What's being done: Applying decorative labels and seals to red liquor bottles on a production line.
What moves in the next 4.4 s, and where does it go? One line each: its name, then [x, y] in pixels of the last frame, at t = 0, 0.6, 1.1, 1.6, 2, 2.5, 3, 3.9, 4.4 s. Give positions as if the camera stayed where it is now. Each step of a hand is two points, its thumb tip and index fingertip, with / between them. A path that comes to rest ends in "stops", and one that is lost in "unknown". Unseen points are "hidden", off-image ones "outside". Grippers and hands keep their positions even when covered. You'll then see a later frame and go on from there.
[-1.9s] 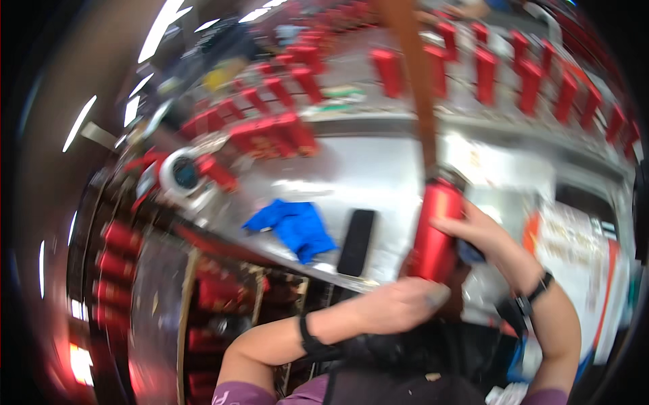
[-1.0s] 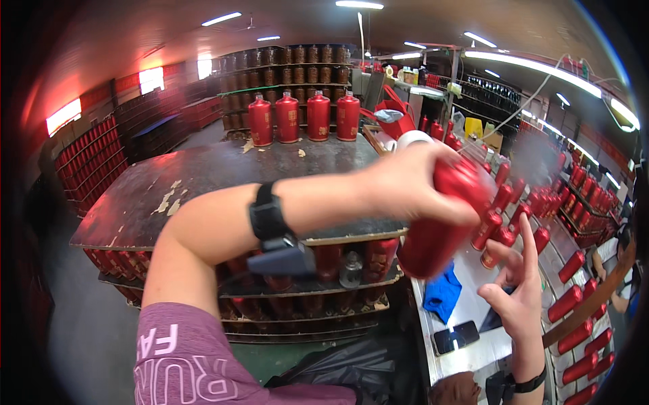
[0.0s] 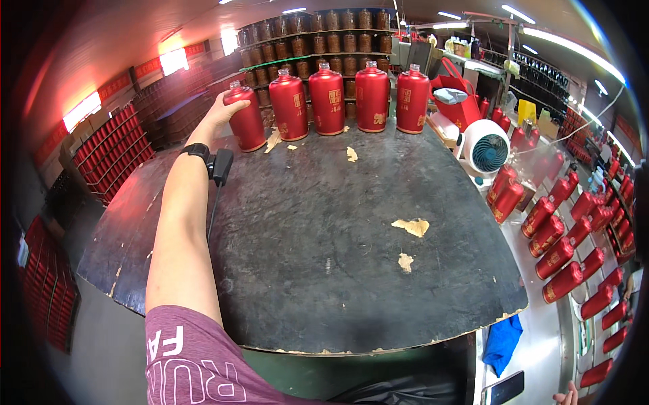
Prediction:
left hand: [249, 101]/[234, 91] [244, 105]/[247, 103] [551, 246]/[550, 220] unknown

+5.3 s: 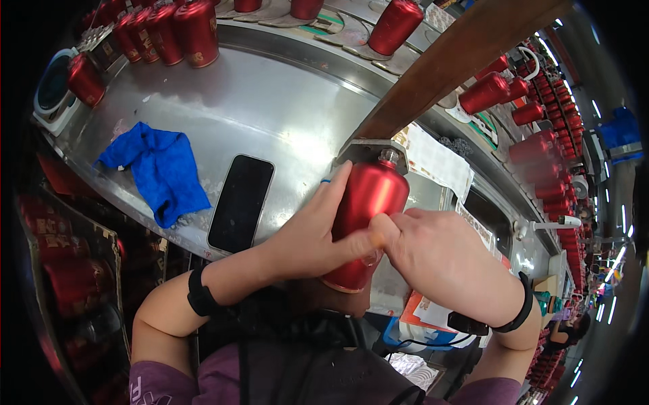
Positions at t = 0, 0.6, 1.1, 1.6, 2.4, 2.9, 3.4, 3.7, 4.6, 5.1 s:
red liquor bottle: [365, 223] [362, 223] [356, 219] [347, 212] [329, 197] [324, 197] [319, 194] stops
dark blue squeegee: hidden [429, 239] [393, 252] [389, 252] [374, 234] [366, 232] [356, 234] [355, 235] [370, 225] [336, 249]
square gold seal decal: [373, 248] [379, 232] [372, 212] [365, 209] [347, 191] [337, 194] [325, 185] [321, 186] [326, 190] [333, 188]
left hand: [374, 229]/[340, 167] [379, 232]/[345, 170] [372, 225]/[338, 164] [355, 207]/[331, 160] [337, 196]/[322, 151] [338, 175]/[337, 151] [327, 203]/[325, 145] [323, 197]/[322, 144] [311, 165]/[318, 151] [319, 179]/[321, 155]
right hand: [393, 247]/[395, 236] [400, 202]/[418, 172] [375, 199]/[387, 174] [361, 205]/[381, 168] [348, 184]/[362, 159] [343, 178]/[356, 157] [332, 180]/[349, 153] [328, 182]/[346, 157] [381, 189]/[372, 179] [338, 244]/[344, 227]

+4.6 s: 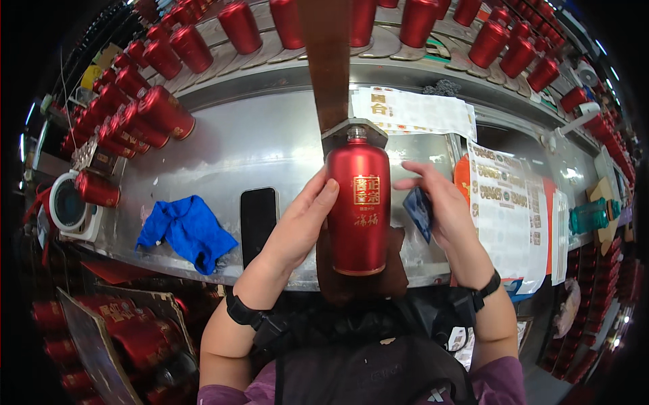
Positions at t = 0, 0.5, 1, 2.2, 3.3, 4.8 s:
dark blue squeegee: [419, 213] [396, 253] [411, 239] [391, 257] [385, 253] [407, 209]
left hand: [342, 184]/[343, 161] [355, 195]/[347, 165] [376, 184]/[347, 153] [362, 216]/[341, 163] unknown
right hand: [418, 175]/[405, 165] [397, 248]/[396, 228] [378, 202]/[384, 161] [388, 260]/[390, 235] [382, 256]/[386, 232] [391, 172]/[388, 151]

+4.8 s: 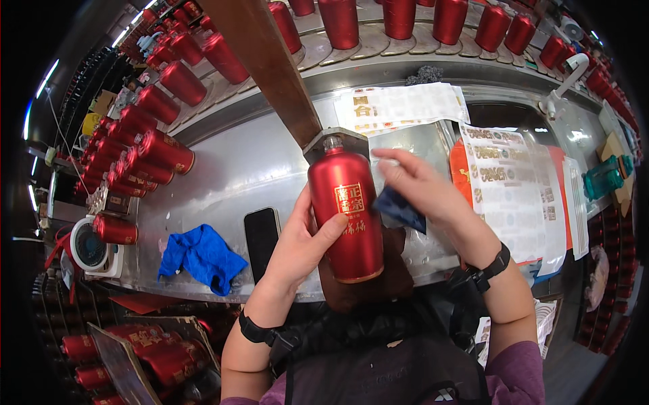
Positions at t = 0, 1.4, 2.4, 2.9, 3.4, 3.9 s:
dark blue squeegee: [400, 210] hidden [445, 122] [444, 129] [442, 135] [434, 18]
left hand: [349, 219]/[328, 174] [332, 143]/[351, 153] unknown
right hand: [374, 176]/[372, 154] [363, 247]/[359, 246] [446, 125]/[426, 113] [395, 129]/[383, 117] [440, 134]/[428, 110] outside/[417, 4]

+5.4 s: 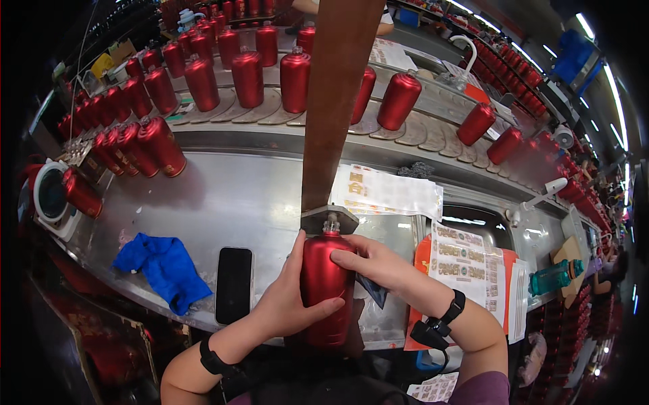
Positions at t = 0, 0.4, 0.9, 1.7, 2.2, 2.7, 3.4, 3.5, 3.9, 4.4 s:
red liquor bottle: [328, 287] [322, 279] [318, 281] [309, 279] [312, 277] [306, 273] stops
dark blue squeegee: [373, 291] [403, 203] [375, 184] [431, 203] [464, 221] [370, 286] [358, 287] [357, 287] [352, 286] [351, 287]
gold two-character decal: [356, 188] [356, 188] [352, 176] [404, 181] [444, 200] [307, 280] [310, 274] stops
left hand: [340, 304]/[298, 234] [332, 301]/[294, 231] [319, 326]/[288, 246] [315, 345]/[288, 259] [318, 328]/[280, 251] [311, 328]/[280, 242] [318, 298]/[283, 231] [316, 295]/[284, 229] [311, 293]/[283, 227] [308, 292]/[282, 228]
right hand: [331, 252]/[328, 248] [375, 179]/[378, 181] [353, 172]/[362, 163] [413, 179]/[409, 178] [454, 199]/[457, 196] [332, 268]/[334, 259] [322, 261]/[326, 247] [319, 259]/[326, 246] [313, 253]/[323, 243] [311, 254]/[318, 244]

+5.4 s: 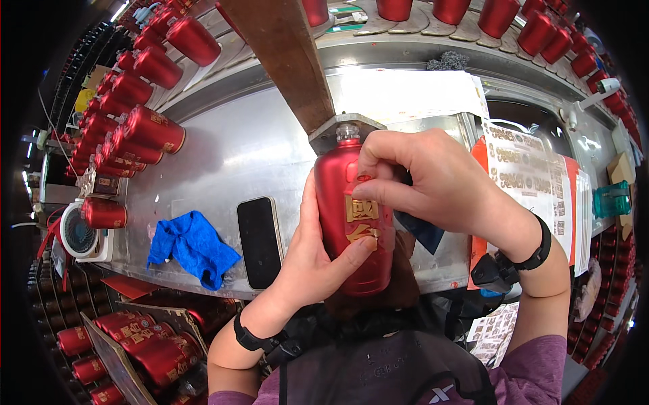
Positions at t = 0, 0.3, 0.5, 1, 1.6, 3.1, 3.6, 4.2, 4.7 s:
dark blue squeegee: [422, 231] [424, 231] [413, 240] [427, 245] [416, 253] [415, 253] [420, 263] [419, 266] [414, 256]
left hand: [368, 241]/[319, 165] [369, 241]/[323, 166] [355, 241]/[317, 173] [340, 199]/[314, 150] [355, 172]/[335, 140] [341, 213]/[318, 165] [354, 238]/[318, 170] [360, 242]/[323, 170] [358, 233]/[324, 169]
right hand: [362, 190]/[375, 175] [364, 189]/[378, 174] [355, 186]/[369, 164] [378, 199]/[385, 139] [365, 217]/[379, 152] [365, 208]/[375, 153] [370, 233]/[379, 153] [368, 239]/[378, 152] [364, 216]/[377, 152]

